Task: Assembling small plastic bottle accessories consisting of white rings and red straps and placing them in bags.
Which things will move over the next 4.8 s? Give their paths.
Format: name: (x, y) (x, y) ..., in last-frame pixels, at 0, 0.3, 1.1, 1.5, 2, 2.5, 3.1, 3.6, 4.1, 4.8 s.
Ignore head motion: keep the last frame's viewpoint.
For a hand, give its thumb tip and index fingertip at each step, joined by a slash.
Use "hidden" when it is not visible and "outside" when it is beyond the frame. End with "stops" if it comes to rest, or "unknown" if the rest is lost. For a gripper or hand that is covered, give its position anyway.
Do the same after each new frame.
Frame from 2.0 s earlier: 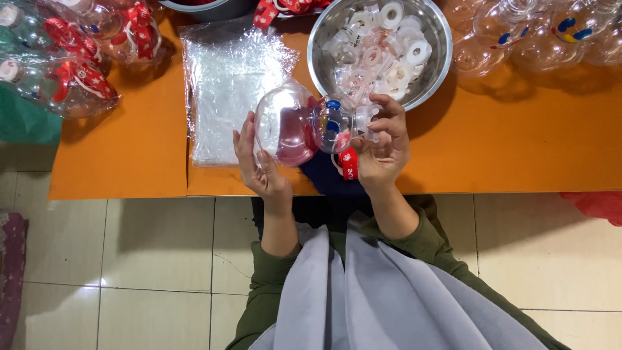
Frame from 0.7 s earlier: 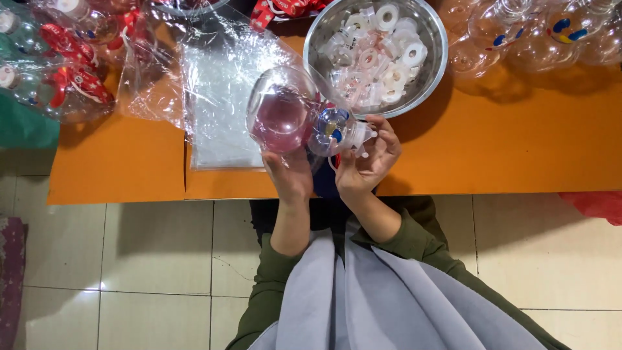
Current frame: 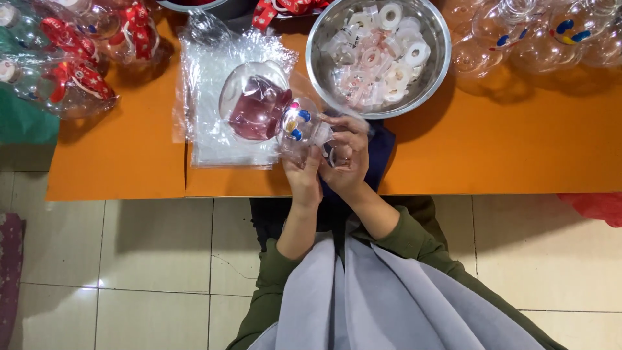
clear bear-shaped bottle with pink base: (276, 111) (282, 104) (265, 118) (288, 120) (277, 111) (265, 113) (268, 118) stops
clear plastic bag: (262, 92) (284, 101) (283, 126) (279, 126) (257, 118) (251, 123) (245, 120) (245, 120) (245, 120) (242, 126)
red strap with white ring: (343, 162) (343, 162) (343, 162) (343, 162) (343, 162) (343, 162) (343, 162) (347, 159) (319, 170) (317, 124)
left hand: (313, 147)/(295, 132) (332, 161)/(325, 148) (260, 140)/(271, 131) (262, 137)/(294, 120) (258, 146)/(295, 139) (273, 152)/(248, 148) (287, 152)/(231, 150) (334, 160)/(328, 145) (315, 174)/(305, 161) (286, 158)/(257, 153)
right hand: (311, 147)/(332, 136) (318, 146)/(341, 131) (298, 161)/(317, 143) (286, 132)/(278, 110) (251, 110)/(245, 91) (253, 128)/(256, 128) (334, 130)/(334, 124) (346, 163)/(350, 137) (325, 184)/(321, 160) (329, 136)/(340, 114)

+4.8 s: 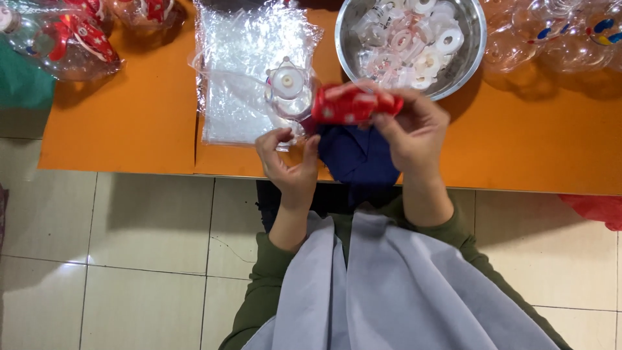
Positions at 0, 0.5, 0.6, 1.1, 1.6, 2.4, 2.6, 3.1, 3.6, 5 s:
clear bear-shaped bottle with pink base: (292, 95) (292, 95) (292, 95) (292, 95) (292, 95) (292, 95) (300, 95) (306, 124) (312, 146) (327, 153)
clear plastic bag: (275, 100) (284, 105) (286, 106) (291, 117) (291, 113) (294, 112) (298, 102) (320, 123) (319, 141) (332, 147)
red strap with white ring: (354, 104) (287, 96) (287, 108) (282, 112) (286, 132) (285, 132) (297, 127) (344, 137) (358, 151) (367, 161)
left hand: (320, 138)/(288, 130) (300, 124)/(296, 129) (305, 132)/(297, 133) (319, 144)/(315, 149) (317, 145)/(318, 158) (304, 152)/(291, 150) (268, 145)/(253, 138) (300, 107)/(294, 90) (240, 133)/(261, 128) (308, 157)/(322, 151)
right hand: (370, 117)/(382, 94) (302, 95)/(296, 80) (303, 106)/(299, 103) (292, 103)/(288, 95) (301, 133)/(289, 123) (298, 167)/(302, 138) (300, 142)/(308, 142) (361, 133)/(363, 138) (361, 167)/(363, 90) (359, 133)/(353, 134)

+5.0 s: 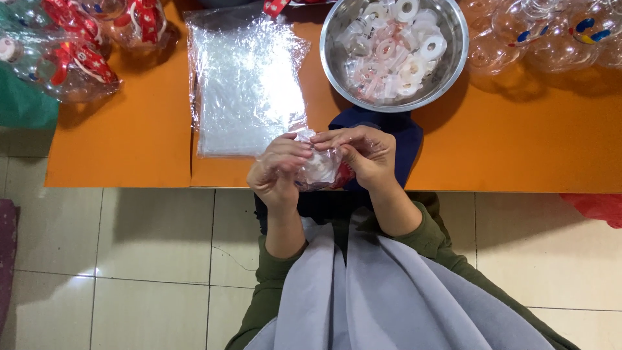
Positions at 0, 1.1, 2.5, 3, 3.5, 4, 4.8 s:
clear plastic bag: (313, 159) (317, 153) (335, 145) (341, 149) (338, 149) (338, 150) (334, 159)
red strap with white ring: (343, 173) (355, 167) (344, 159) (349, 164) (347, 165) stops
left hand: (289, 171)/(304, 164) (354, 192)/(358, 174) (337, 146)/(322, 119) (349, 158)/(326, 126) (344, 157)/(325, 134) (347, 157)/(326, 137) (347, 158)/(327, 144)
right hand: (336, 146)/(332, 147) (356, 123)/(337, 137) (352, 159)/(346, 129) (369, 141)/(351, 140) (343, 148)/(366, 125) (338, 154)/(340, 122) (345, 147)/(370, 142)

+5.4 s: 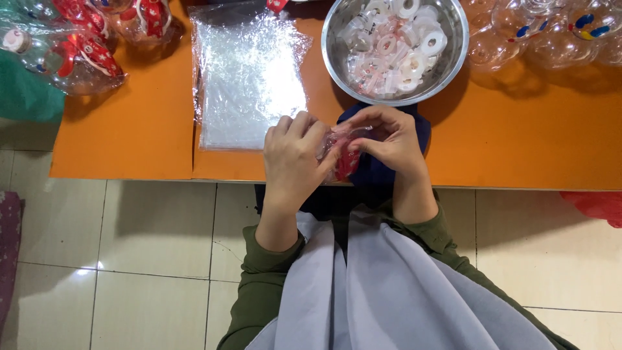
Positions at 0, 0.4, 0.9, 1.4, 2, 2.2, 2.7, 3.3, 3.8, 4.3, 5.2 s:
clear bear-shaped bottle with pink base: (326, 153) (312, 156) (313, 151) (303, 154) (298, 157) (301, 156) (308, 160) (309, 159) (309, 158) (310, 157) (316, 156)
clear plastic bag: (336, 149) (320, 154) (311, 150) (294, 152) (283, 157) (287, 154) (296, 158) (295, 159) (295, 159) (301, 158) (321, 155)
left hand: (340, 144)/(327, 135) (335, 163)/(305, 106) (272, 140)/(281, 132) (256, 142)/(267, 146) (245, 153)/(260, 171) (250, 157)/(256, 158) (288, 164)/(276, 159) (281, 165)/(268, 164) (274, 166)/(262, 163) (295, 153)/(291, 151) (280, 157)/(276, 153)
right hand: (348, 146)/(355, 120) (329, 155)/(334, 143) (320, 161)/(321, 128) (296, 164)/(290, 121) (298, 166)/(288, 137) (296, 164)/(293, 135) (304, 167)/(294, 135) (304, 164)/(291, 134) (306, 164)/(295, 132) (305, 162)/(295, 129) (366, 145)/(368, 137)

